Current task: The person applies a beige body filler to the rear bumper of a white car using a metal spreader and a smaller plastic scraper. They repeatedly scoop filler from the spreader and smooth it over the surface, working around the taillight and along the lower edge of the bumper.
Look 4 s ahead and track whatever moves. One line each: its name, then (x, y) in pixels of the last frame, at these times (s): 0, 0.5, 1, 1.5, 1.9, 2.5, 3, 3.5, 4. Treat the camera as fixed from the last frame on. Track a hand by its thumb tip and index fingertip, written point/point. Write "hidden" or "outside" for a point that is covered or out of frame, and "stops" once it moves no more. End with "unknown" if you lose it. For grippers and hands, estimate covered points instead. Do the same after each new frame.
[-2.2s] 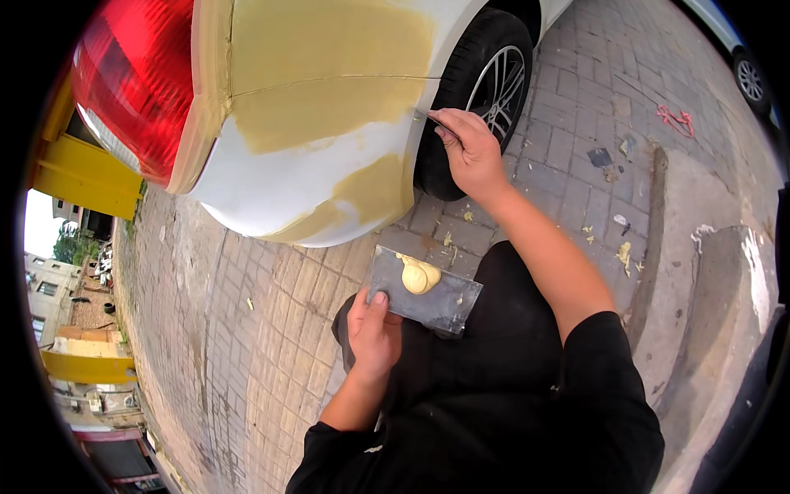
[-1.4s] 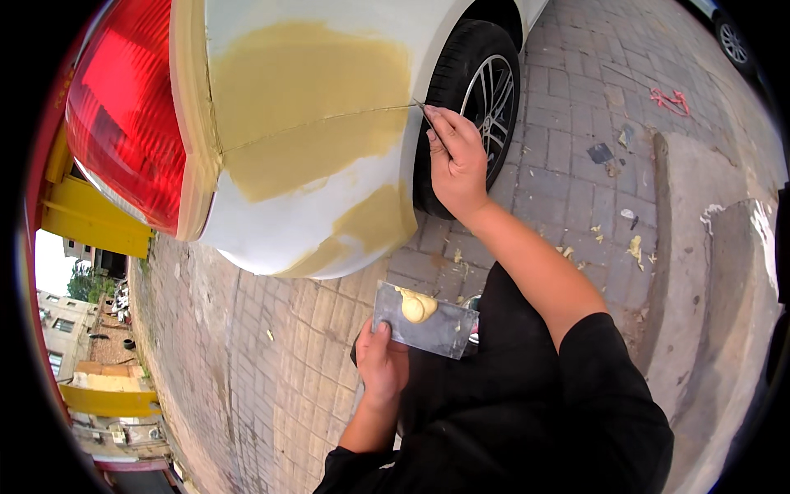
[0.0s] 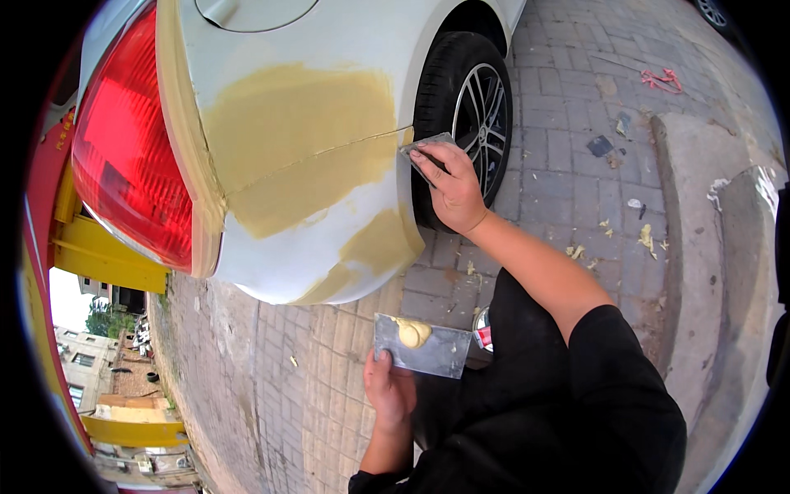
large metal plate with beige filler: (421, 346) (423, 346) (428, 344) (431, 343) (399, 306) (397, 305) (351, 322) (350, 336) (349, 330)
small metal spreader: (428, 154) (420, 140) (419, 163) (421, 180) (444, 251) (436, 302) (439, 149) (424, 140) (427, 190)
left hand: (380, 353)/(390, 335) (384, 353)/(392, 335) (387, 351)/(397, 331) (389, 349)/(400, 331) (364, 336)/(369, 311) (380, 339)/(375, 311) (324, 355)/(323, 331) (326, 365)/(325, 343) (324, 360)/(319, 340)
right hand: (432, 169)/(412, 153) (426, 164)/(403, 144) (424, 184)/(399, 170) (432, 201)/(402, 190) (457, 258)/(436, 242) (443, 333)/(418, 313) (445, 169)/(422, 152) (424, 162)/(403, 147) (428, 214)/(407, 207)

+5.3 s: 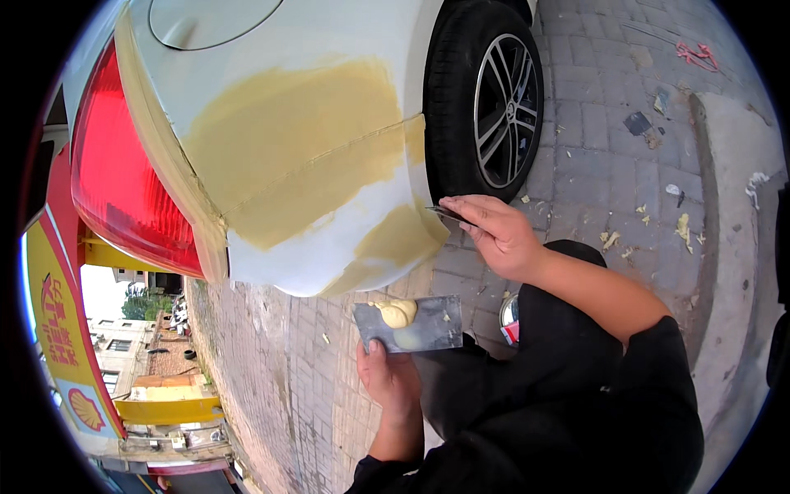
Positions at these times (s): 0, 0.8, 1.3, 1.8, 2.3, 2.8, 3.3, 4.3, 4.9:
large metal plate with beige filler: (409, 325) (508, 314) (489, 262) (462, 286) (425, 312) (436, 301) (457, 304) (455, 306) (463, 308)
small metal spreader: (449, 215) hidden hidden hidden (614, 250) (731, 275) stops
teal plastic scraper: hidden hidden hidden (515, 308) (515, 308) (515, 308) (525, 306) (522, 291) (455, 132)
left hand: (372, 342)/(376, 316) (454, 305)/(475, 274) (426, 266)/(441, 244) (423, 295)/(436, 279) (396, 321)/(408, 302) (410, 306)/(425, 286) (416, 311)/(426, 291) stops
right hand: (464, 224)/(447, 204) (501, 325)/(495, 270) (514, 263)/(495, 237) (511, 287)/(502, 278) (623, 252)/(623, 240) (690, 288)/(690, 286) (540, 303)/(531, 289) (526, 296)/(524, 285) (467, 135)/(458, 119)

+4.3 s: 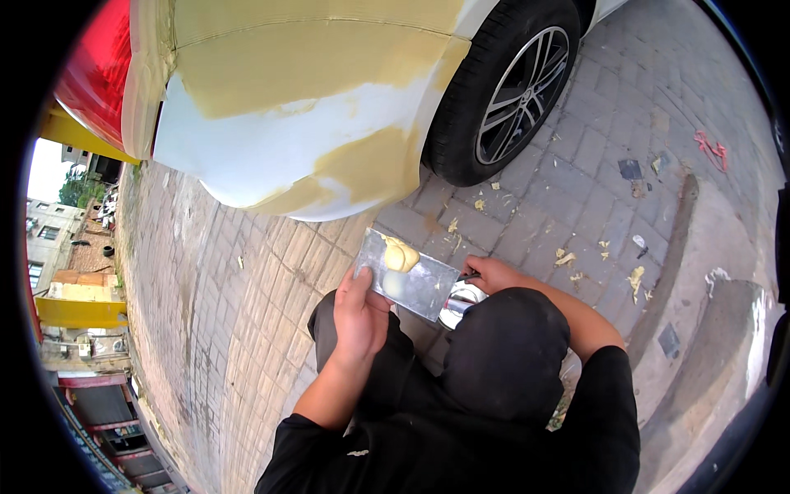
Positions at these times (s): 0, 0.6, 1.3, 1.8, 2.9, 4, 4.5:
large metal plate with beige filler: (405, 274) (414, 279) (403, 274) (414, 272) (503, 294) (552, 347) (529, 359)
teal plastic scraper: (467, 277) (508, 80) (476, 59) (544, 155) (520, 250) (532, 277) (550, 291)
left hand: (365, 267)/(380, 252) (363, 268)/(377, 252) (358, 268)/(374, 255) (365, 263)/(383, 246) (442, 268)/(473, 247) (510, 301)/(538, 293) (501, 318)/(525, 311)
right hand: (468, 283)/(470, 271) (509, 92)/(510, 70) (515, 86)/(493, 59) (547, 149)/(541, 137) (493, 267)/(501, 232) (576, 277)/(507, 262) (564, 282)/(534, 296)

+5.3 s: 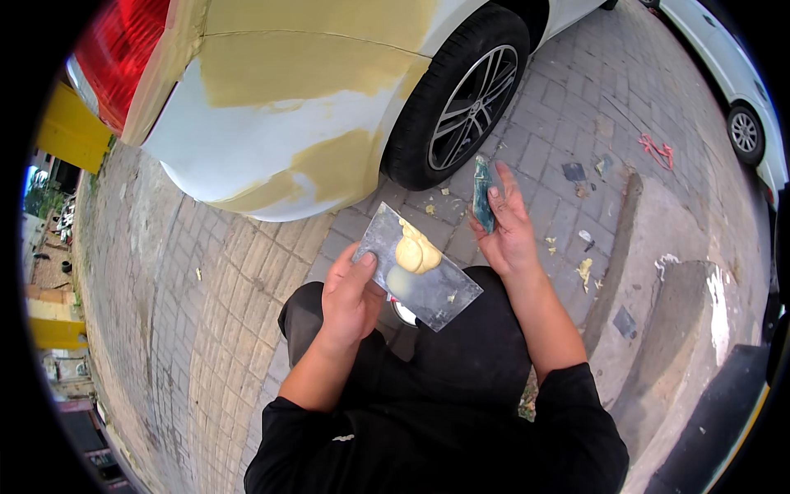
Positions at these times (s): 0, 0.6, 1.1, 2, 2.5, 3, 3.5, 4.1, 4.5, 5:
large metal plate with beige filler: (416, 267) (440, 264) (460, 268) (450, 298) (472, 283) (463, 311) (401, 280) (368, 229) (370, 229) (289, 240)
teal plastic scraper: (483, 194) (459, 200) (463, 215) (486, 212) (490, 213) (463, 235) (474, 203) (406, 237) (397, 231) (441, 134)
left hand: (363, 254)/(382, 235) (386, 245)/(410, 233) (408, 254)/(431, 240) (394, 274)/(421, 262) (417, 250)/(446, 247) (421, 271)/(452, 263) (352, 269)/(372, 251) (328, 260)/(334, 232) (333, 261)/(336, 230) (254, 267)/(263, 245)
right hand: (498, 189)/(488, 177) (448, 242)/(476, 196) (445, 261)/(449, 234) (504, 213)/(477, 206) (481, 224)/(461, 211) (476, 233)/(457, 225) (492, 202)/(474, 198) (424, 258)/(405, 231) (405, 263)/(387, 234) (438, 149)/(436, 120)

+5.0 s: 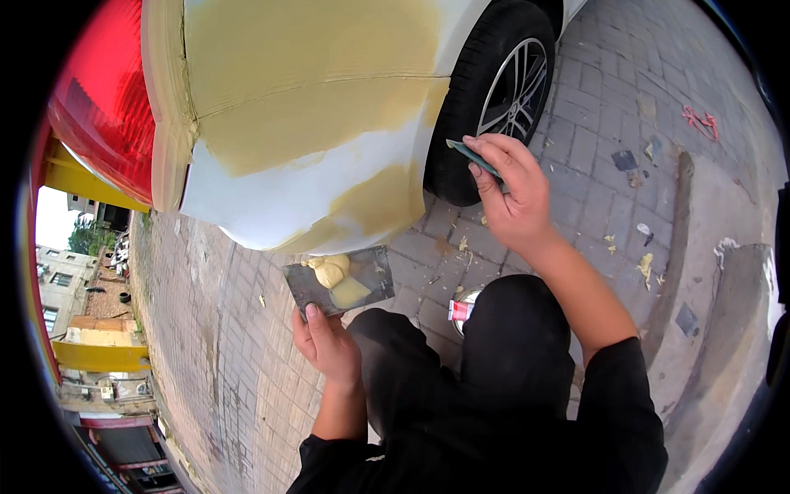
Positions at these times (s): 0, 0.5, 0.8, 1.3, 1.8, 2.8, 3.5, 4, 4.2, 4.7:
large metal plate with beige filler: (339, 282) (342, 303) (344, 299) (349, 298) (349, 300) (355, 301) (364, 300) (374, 298) (372, 299) (398, 289)
teal plastic scraper: (476, 161) (452, 99) (447, 106) (441, 105) (448, 104) (428, 156) (441, 147) (465, 97) (457, 107) (454, 177)
left hand: (308, 311)/(315, 288) (311, 323)/(318, 304) (311, 319)/(318, 299) (314, 318)/(320, 300) (315, 320)/(321, 303) (321, 318)/(328, 301) (326, 319)/(334, 304) (337, 315)/(344, 296) (337, 315)/(344, 296) (354, 301)/(364, 275)
right hand: (477, 176)/(467, 148) (457, 123)/(447, 92) (446, 129)/(438, 102) (438, 129)/(431, 101) (452, 127)/(444, 97) (432, 179)/(417, 156) (435, 154)/(430, 136) (459, 108)/(458, 87) (449, 118)/(447, 97) (458, 178)/(451, 160)

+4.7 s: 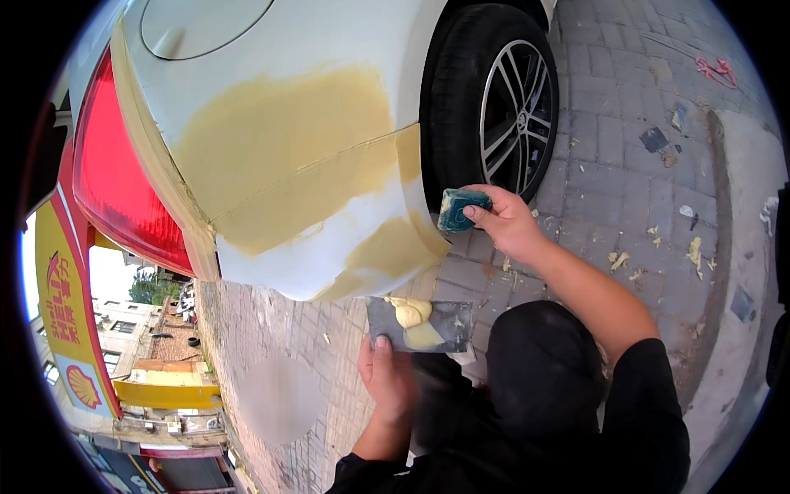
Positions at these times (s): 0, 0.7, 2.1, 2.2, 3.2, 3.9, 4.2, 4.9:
large metal plate with beige filler: (420, 325) (524, 328) (427, 323) (427, 324) (378, 345) (371, 355) (377, 350) (386, 347)
teal plastic scraper: (463, 210) (475, 297) (444, 334) (443, 334) (461, 245) (444, 244) (438, 218) (441, 220)
left hand: (380, 339)/(388, 315) (458, 325)/(482, 308) (409, 354)/(409, 330) (409, 354)/(410, 330) (354, 364)/(362, 352) (345, 374)/(354, 368) (352, 366)/(359, 360) (359, 365)/(368, 353)
right hand: (466, 210)/(458, 194) (511, 306)/(503, 281) (461, 346)/(440, 331) (461, 346)/(440, 331) (465, 253)/(452, 238) (457, 258)/(438, 249) (455, 230)/(432, 216) (455, 236)/(436, 224)

